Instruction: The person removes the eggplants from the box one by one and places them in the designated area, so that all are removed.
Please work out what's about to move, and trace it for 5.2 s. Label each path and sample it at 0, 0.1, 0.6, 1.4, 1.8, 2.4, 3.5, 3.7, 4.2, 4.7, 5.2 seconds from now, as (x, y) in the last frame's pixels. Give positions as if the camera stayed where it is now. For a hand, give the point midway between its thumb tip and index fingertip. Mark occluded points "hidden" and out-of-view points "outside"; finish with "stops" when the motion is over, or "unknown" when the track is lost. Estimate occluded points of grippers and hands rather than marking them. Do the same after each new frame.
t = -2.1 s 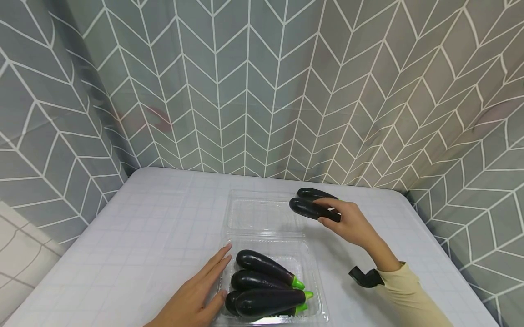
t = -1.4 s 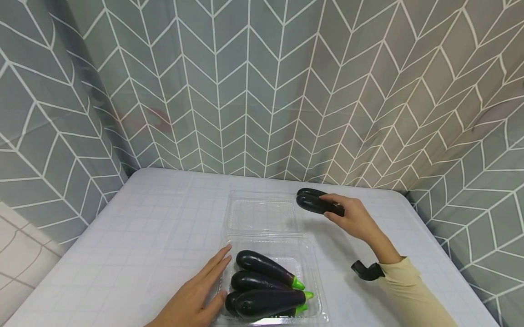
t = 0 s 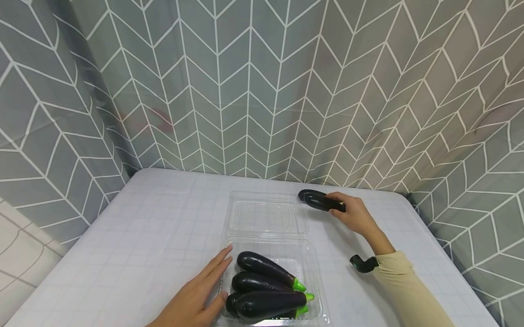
dark purple eggplant with green stem: (326, 203) (326, 203) (324, 205) (323, 207) (323, 208) (323, 207) (323, 210) (323, 209) (324, 210) (328, 216) (328, 216)
right hand: (328, 205) (328, 205) (327, 206) (326, 209) (326, 209) (327, 207) (323, 210) (324, 209) (324, 209) (319, 210) (298, 226)

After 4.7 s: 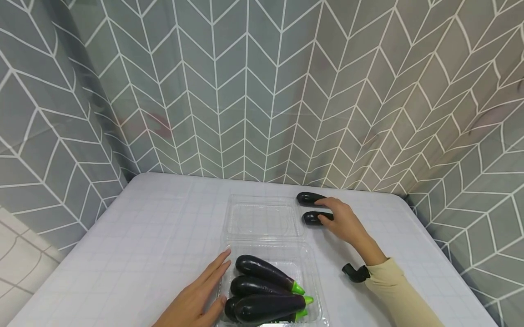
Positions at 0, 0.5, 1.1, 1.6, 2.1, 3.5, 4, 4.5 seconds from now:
dark purple eggplant with green stem: (269, 307) (269, 307) (269, 307) (269, 307) (269, 307) (280, 271) (291, 249) (306, 235)
right hand: (317, 212) (296, 228) (276, 261) (266, 287) (261, 310) (278, 275) (290, 253) (305, 238)

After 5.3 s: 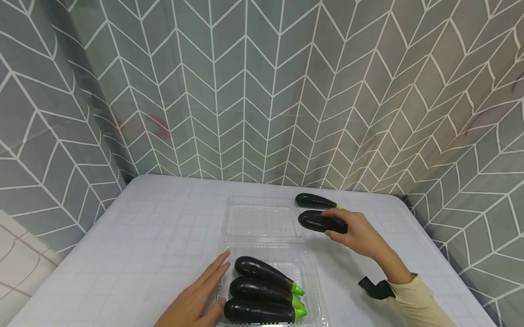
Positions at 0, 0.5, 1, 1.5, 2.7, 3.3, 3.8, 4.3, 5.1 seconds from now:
dark purple eggplant with green stem: (323, 223) (328, 221) (325, 223) (322, 224) (323, 224) (330, 236) stops
right hand: (324, 226) (330, 224) (328, 227) (323, 226) (322, 225) (320, 227) (310, 232) (290, 249) (276, 265)

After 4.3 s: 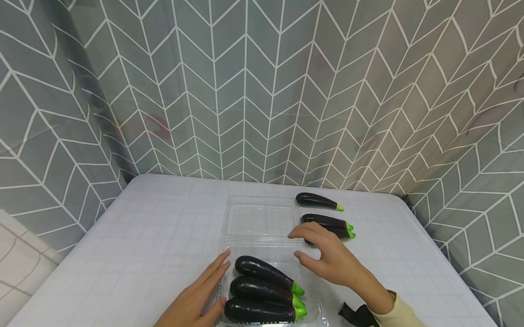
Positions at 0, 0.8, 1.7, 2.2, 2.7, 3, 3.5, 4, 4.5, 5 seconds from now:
dark purple eggplant with green stem: (264, 271) (264, 271) (264, 271) (265, 269) (265, 266) (270, 258) (281, 248) (293, 243) (304, 239) (317, 236)
right hand: (291, 248) (276, 264) (265, 276) (265, 274) (267, 270) (273, 262) (284, 252) (296, 248) (309, 244) (323, 241)

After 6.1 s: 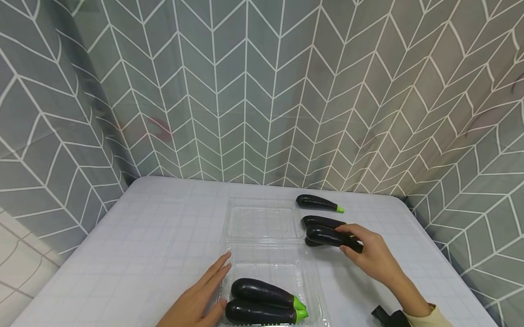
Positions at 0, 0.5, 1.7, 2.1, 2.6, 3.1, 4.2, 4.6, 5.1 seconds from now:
right hand: (340, 242) (343, 249) (334, 242) (334, 238) (334, 240) (324, 237) (276, 277) (264, 295) (261, 300)

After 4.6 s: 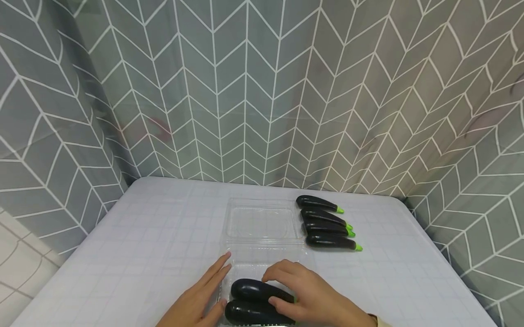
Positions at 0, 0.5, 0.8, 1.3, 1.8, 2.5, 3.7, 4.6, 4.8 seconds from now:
dark purple eggplant with green stem: (264, 292) (263, 291) (264, 290) (262, 289) (263, 281) (267, 273) (290, 259) (318, 249) (322, 250)
right hand: (264, 295) (261, 301) (262, 297) (261, 294) (261, 286) (266, 278) (295, 267) (322, 256) (327, 257)

